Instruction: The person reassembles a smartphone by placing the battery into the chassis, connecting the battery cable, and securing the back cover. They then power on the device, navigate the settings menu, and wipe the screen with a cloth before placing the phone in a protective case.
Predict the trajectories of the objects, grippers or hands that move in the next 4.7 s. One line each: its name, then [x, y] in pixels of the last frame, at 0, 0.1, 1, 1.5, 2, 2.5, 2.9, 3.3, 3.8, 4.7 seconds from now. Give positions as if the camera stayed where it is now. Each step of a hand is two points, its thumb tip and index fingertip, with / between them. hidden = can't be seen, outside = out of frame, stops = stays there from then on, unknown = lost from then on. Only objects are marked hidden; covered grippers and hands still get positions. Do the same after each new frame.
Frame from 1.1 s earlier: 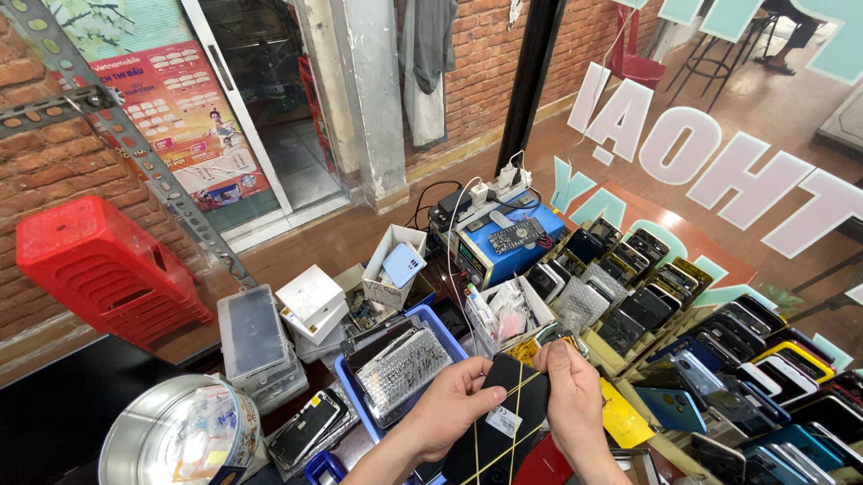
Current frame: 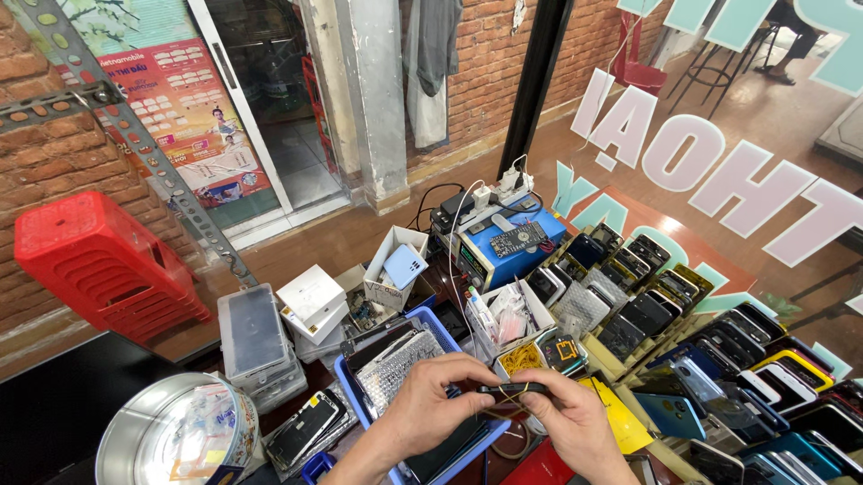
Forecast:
black smartphone wrapped in rubber bands: [510, 391] [511, 392] [508, 403] [508, 397] [532, 427] outside outside outside outside outside
left hand: [489, 403]/[496, 385] [490, 404]/[493, 386] [497, 412]/[496, 390] [494, 402]/[496, 394] [517, 429]/[519, 420] outside outside outside outside outside
right hand: [527, 397]/[518, 380] [528, 402]/[520, 383] [521, 414]/[520, 392] [519, 403]/[525, 379] [549, 436]/[554, 418] outside outside outside outside outside

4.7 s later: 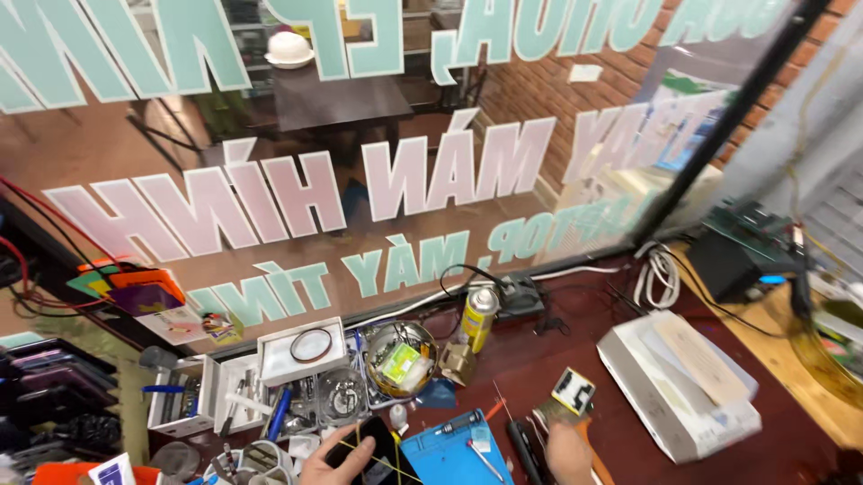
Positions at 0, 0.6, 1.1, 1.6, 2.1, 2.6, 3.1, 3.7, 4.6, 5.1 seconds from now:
black smartphone wrapped in rubber bands: [376, 458] [417, 426] [404, 405] [368, 426] [353, 438] [346, 447] [344, 448] [347, 444] [348, 447] [373, 430]
small white cleaning cloth: [541, 419] [477, 304] [470, 304] [389, 397] [380, 415] [365, 430] [372, 416] [336, 453] [496, 318] [476, 298]
left hand: [370, 445]/[368, 428] [419, 406]/[413, 394] [415, 413]/[413, 384] [387, 426]/[383, 399] [371, 434]/[370, 406] [360, 441]/[362, 408] [359, 438]/[354, 411] [359, 438]/[355, 413] [335, 415]/[339, 402] [358, 398]/[365, 386]
right hand: [551, 423]/[547, 413] [495, 321]/[489, 300] [492, 321]/[476, 297] [424, 408]/[403, 373] [423, 423]/[400, 387] [412, 437]/[385, 395] [410, 437]/[381, 400] [392, 447]/[359, 415] [502, 339]/[501, 315] [492, 311]/[486, 287]

